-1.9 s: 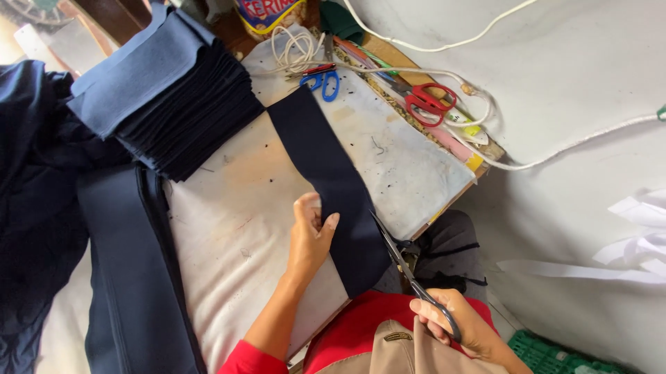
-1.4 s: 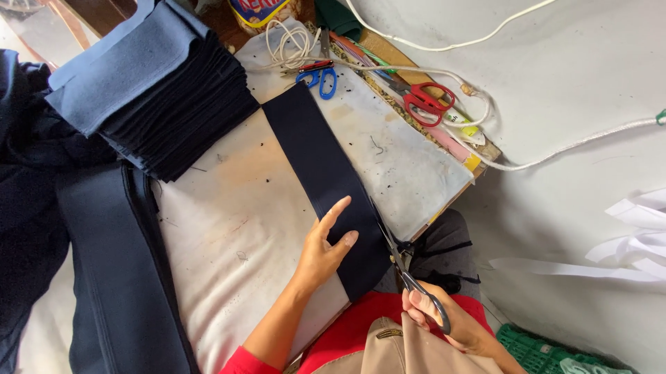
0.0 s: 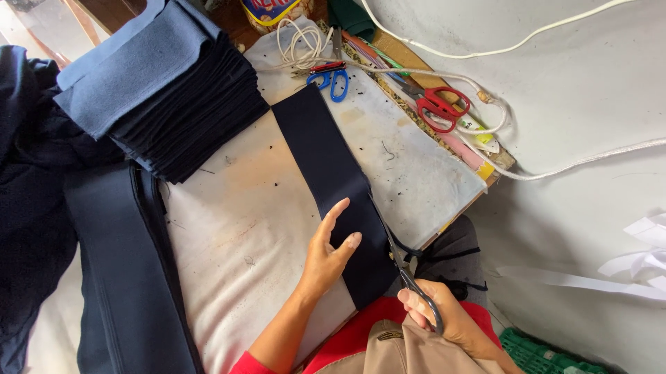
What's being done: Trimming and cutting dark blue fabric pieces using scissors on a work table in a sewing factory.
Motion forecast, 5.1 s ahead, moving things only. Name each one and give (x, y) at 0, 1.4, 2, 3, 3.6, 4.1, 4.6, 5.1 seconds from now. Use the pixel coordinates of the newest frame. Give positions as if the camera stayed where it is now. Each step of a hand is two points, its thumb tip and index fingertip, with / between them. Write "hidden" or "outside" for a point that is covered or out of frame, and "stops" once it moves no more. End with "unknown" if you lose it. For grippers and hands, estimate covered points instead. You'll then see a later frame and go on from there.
black-handled tailor scissors: (402, 266) (393, 253) (389, 241) (413, 276) (399, 261) (398, 260) (395, 254) (392, 247)
dark blue fabric strip: (336, 192) (332, 198) (330, 196) (342, 214) stops
left hand: (356, 235)/(349, 202) (348, 229)/(340, 199) (347, 233)/(334, 196) (358, 235)/(360, 212) (357, 245)/(344, 196) (356, 245)/(344, 196) (353, 236)/(339, 194) (353, 237)/(332, 192)
right hand: (399, 289)/(413, 311) (391, 273)/(401, 296) (385, 244)/(391, 272) (418, 303)/(430, 324) (404, 274)/(401, 297) (394, 275)/(404, 300) (395, 271)/(398, 295) (390, 256)/(394, 282)

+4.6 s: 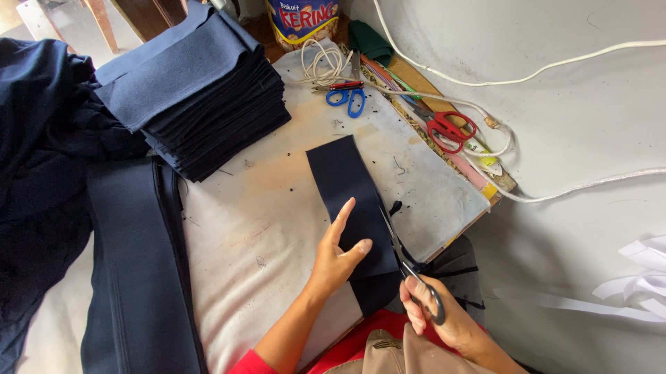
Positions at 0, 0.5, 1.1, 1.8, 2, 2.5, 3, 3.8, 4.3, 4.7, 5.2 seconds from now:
black-handled tailor scissors: (404, 262) (401, 255) (401, 256) (401, 262) (401, 260) (398, 257) (398, 262) (396, 259) (398, 258) (398, 257) (398, 246)
dark blue fabric strip: (357, 221) (355, 223) (356, 224) (354, 228) (359, 235) (357, 235) (358, 241) (359, 244) stops
left hand: (366, 242)/(353, 201) (366, 243)/(347, 199) (366, 243)/(349, 200) (353, 232)/(350, 203) (360, 245)/(349, 198) (359, 244)/(347, 198) (358, 238)/(344, 195) (359, 234)/(342, 198) (360, 242)/(342, 195) stops
right hand: (404, 278)/(405, 302) (399, 264)/(401, 290) (399, 265)/(401, 291) (400, 279)/(409, 303) (403, 271)/(402, 295) (396, 271)/(403, 297) (399, 279)/(404, 303) (393, 275)/(401, 300) (402, 269)/(397, 295) (395, 271)/(402, 298) (401, 253)/(393, 280)

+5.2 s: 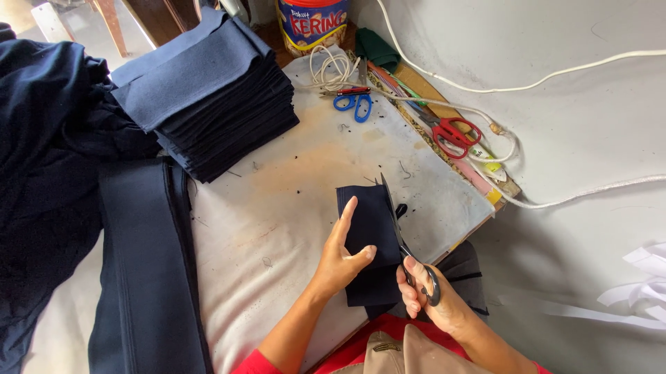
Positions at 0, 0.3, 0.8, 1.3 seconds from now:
black-handled tailor scissors: (404, 249) (402, 247) (402, 249) (429, 189)
dark blue fabric strip: (370, 248) (369, 249) (369, 249) (344, 235)
left hand: (369, 247)/(354, 199) (368, 246)/(354, 198) (367, 246)/(354, 199) (330, 212)/(296, 179)
right hand: (407, 256)/(399, 283) (400, 256)/(401, 283) (397, 264)/(405, 288) (421, 214)/(429, 222)

